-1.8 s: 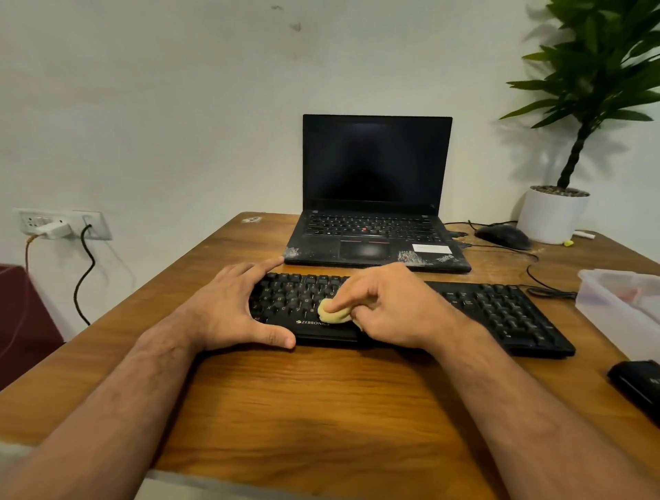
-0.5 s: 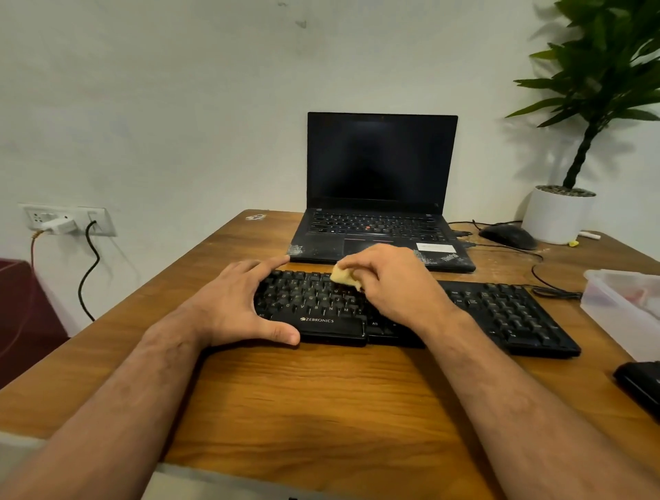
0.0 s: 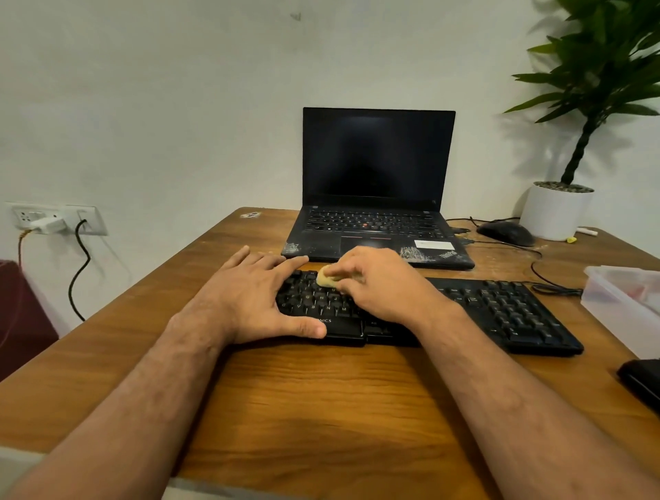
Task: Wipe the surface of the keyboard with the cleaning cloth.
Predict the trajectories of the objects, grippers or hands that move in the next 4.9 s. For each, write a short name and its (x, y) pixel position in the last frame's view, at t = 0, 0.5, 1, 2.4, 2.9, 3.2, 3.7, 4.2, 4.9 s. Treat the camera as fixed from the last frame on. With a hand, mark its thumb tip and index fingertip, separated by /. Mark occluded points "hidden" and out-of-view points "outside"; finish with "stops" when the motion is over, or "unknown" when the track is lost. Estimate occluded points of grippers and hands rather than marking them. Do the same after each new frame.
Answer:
yellow cleaning cloth: (329, 277) (371, 267) (379, 278) (367, 329) (369, 289) (384, 282) (368, 298) (378, 275) (393, 266)
left hand: (324, 326)/(310, 251) (323, 325)/(309, 250) (321, 322)/(307, 249) (342, 339)/(329, 251) (347, 336)/(333, 249) (350, 345)/(338, 250) stops
right hand: (338, 276)/(323, 268) (387, 264)/(366, 259) (397, 270)/(369, 269) (379, 311)/(350, 311) (373, 282)/(356, 273) (392, 275)/(375, 275) (376, 289)/(357, 288) (390, 267)/(371, 263) (410, 263)/(390, 256)

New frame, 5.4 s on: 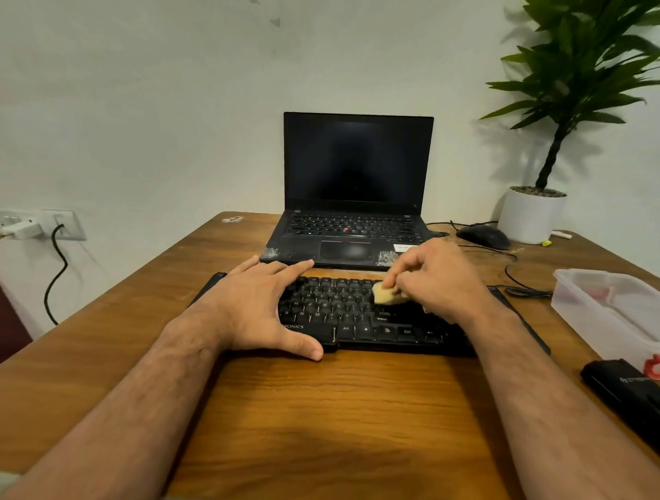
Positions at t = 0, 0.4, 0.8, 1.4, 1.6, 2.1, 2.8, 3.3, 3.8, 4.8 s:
yellow cleaning cloth: (388, 294) (391, 300) (389, 311) (351, 318) (383, 335) (398, 329) (404, 310) (403, 271) (409, 275) (415, 312)
left hand: (322, 350)/(316, 254) (322, 350)/(317, 255) (325, 351)/(316, 257) (322, 349)/(316, 258) (323, 347)/(315, 256) (323, 354)/(317, 257) (332, 349)/(324, 256) (381, 352)/(371, 249) (382, 348)/(370, 250) (390, 348)/(376, 249)
right hand: (401, 281)/(384, 287) (400, 283)/(388, 291) (406, 297)/(383, 306) (378, 311)/(336, 308) (406, 317)/(385, 333) (415, 313)/(391, 322) (421, 300)/(394, 307) (425, 267)/(397, 263) (421, 278)/(404, 266) (438, 305)/(406, 306)

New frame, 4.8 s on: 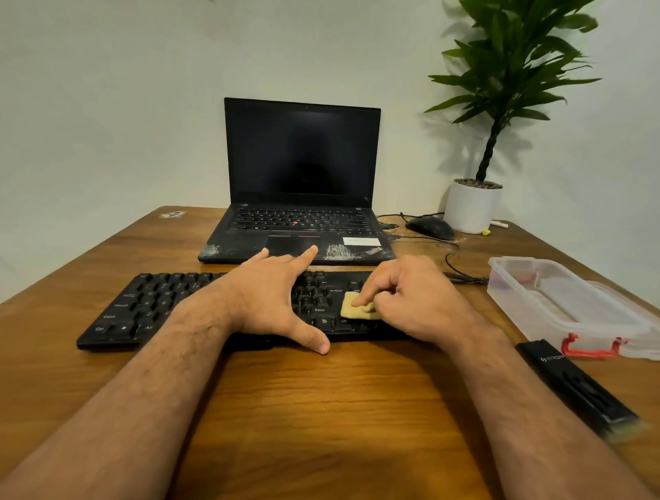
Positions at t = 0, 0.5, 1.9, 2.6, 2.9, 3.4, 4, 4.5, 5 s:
yellow cleaning cloth: (358, 306) (352, 289) (366, 302) (373, 298) (395, 289) (389, 293) (384, 274) (405, 269) (398, 269)
left hand: (331, 345)/(320, 244) (330, 347)/(318, 244) (328, 347)/(310, 247) (329, 349)/(310, 250) (327, 348)/(310, 251) (354, 336)/(334, 249) (360, 343)/(339, 252) (357, 344)/(336, 252) (356, 345)/(334, 250)
right hand: (380, 298)/(349, 301) (372, 284)/(348, 275) (389, 301)/(358, 301) (399, 298)/(371, 301) (417, 286)/(392, 287) (411, 289)/(384, 291) (405, 271)/(384, 260) (418, 269)/(402, 258) (412, 269)/(398, 255)

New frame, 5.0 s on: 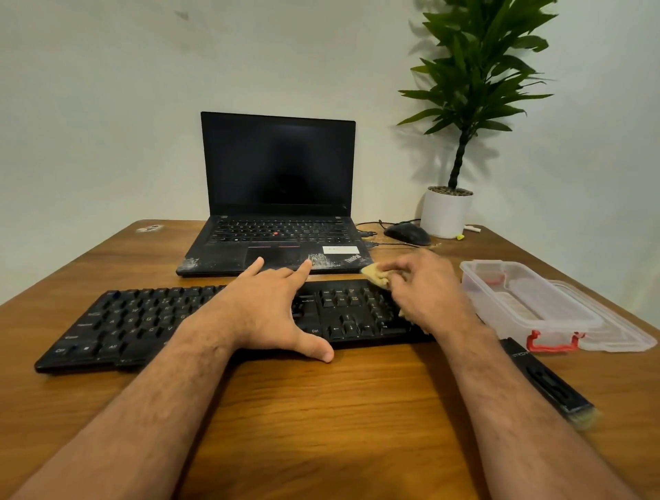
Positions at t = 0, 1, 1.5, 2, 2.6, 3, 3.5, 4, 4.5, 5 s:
yellow cleaning cloth: (375, 275) (393, 283) (379, 306) (393, 299) (389, 283) (382, 283) (356, 289) (369, 289) (385, 304) (395, 312)
left hand: (335, 351)/(313, 259) (327, 352)/(307, 261) stops
right hand: (388, 274)/(375, 262) (398, 286)/(387, 277) (388, 303)/(368, 298) (401, 296)/(383, 295) (399, 280)/(386, 271) (390, 278)/(377, 268) (356, 274)/(349, 277) (380, 281)/(358, 279) (397, 296)/(387, 311) (407, 300)/(404, 320)

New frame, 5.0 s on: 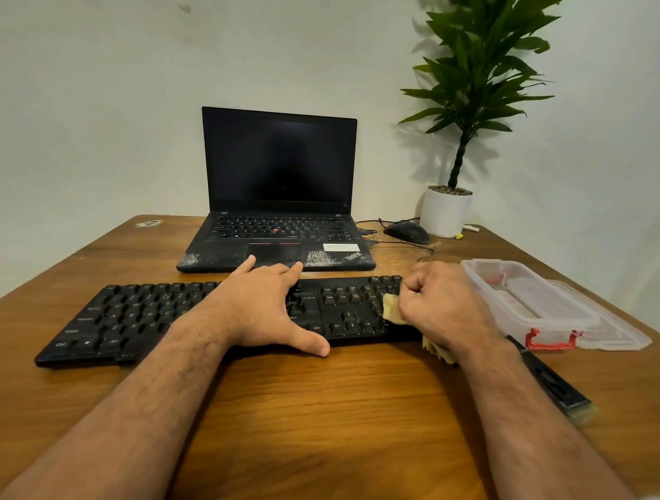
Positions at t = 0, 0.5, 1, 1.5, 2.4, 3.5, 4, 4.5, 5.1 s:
yellow cleaning cloth: (395, 309) (395, 290) (393, 286) (400, 288) (379, 308) (347, 282) (369, 262) (387, 273) (392, 295)
right hand: (407, 297)/(404, 317) (405, 284)/(392, 285) (403, 293)/(387, 277) (413, 294)/(404, 298) (391, 314)/(385, 321) (357, 292)/(341, 277) (385, 277)/(368, 263) (398, 283)/(385, 271) (401, 299)/(393, 289)

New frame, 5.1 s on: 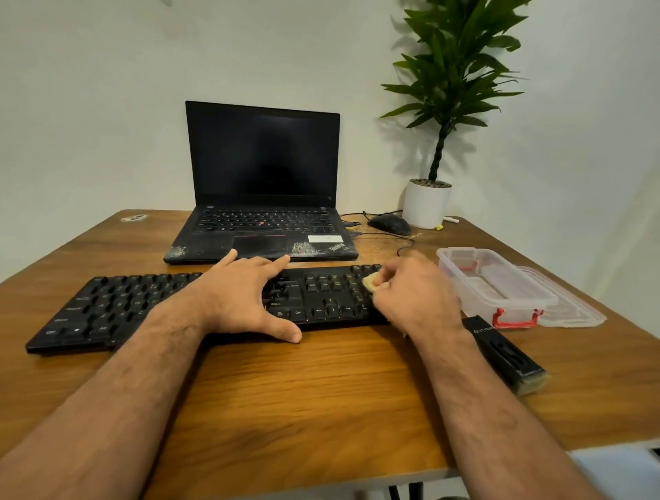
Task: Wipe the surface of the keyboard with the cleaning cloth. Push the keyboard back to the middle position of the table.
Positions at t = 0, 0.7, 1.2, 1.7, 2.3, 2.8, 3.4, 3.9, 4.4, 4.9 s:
black computer keyboard: (241, 303) (241, 303) (241, 303) (241, 303) (241, 303) (241, 303) (244, 305) (248, 302) (258, 262) (257, 262)
yellow cleaning cloth: (372, 282) (359, 270) (349, 266) (376, 266) (387, 290) (437, 367) (482, 356) stops
left hand: (303, 334)/(291, 252) (299, 333)/(286, 253) (298, 334)/(287, 253) (298, 333)/(287, 253) (299, 333)/(286, 252) (319, 327)/(294, 251) (188, 298)/(153, 264) (115, 265)/(69, 271) (150, 226)/(98, 227) (205, 292)/(130, 232)
right hand: (379, 286)/(372, 276) (369, 268)/(361, 261) (358, 267)/(347, 254) (379, 268)/(376, 262) (384, 292)/(386, 289) (418, 302)/(415, 289) (352, 306)/(358, 266) (351, 261)/(382, 268) (366, 230)/(385, 228) (314, 274)/(353, 233)

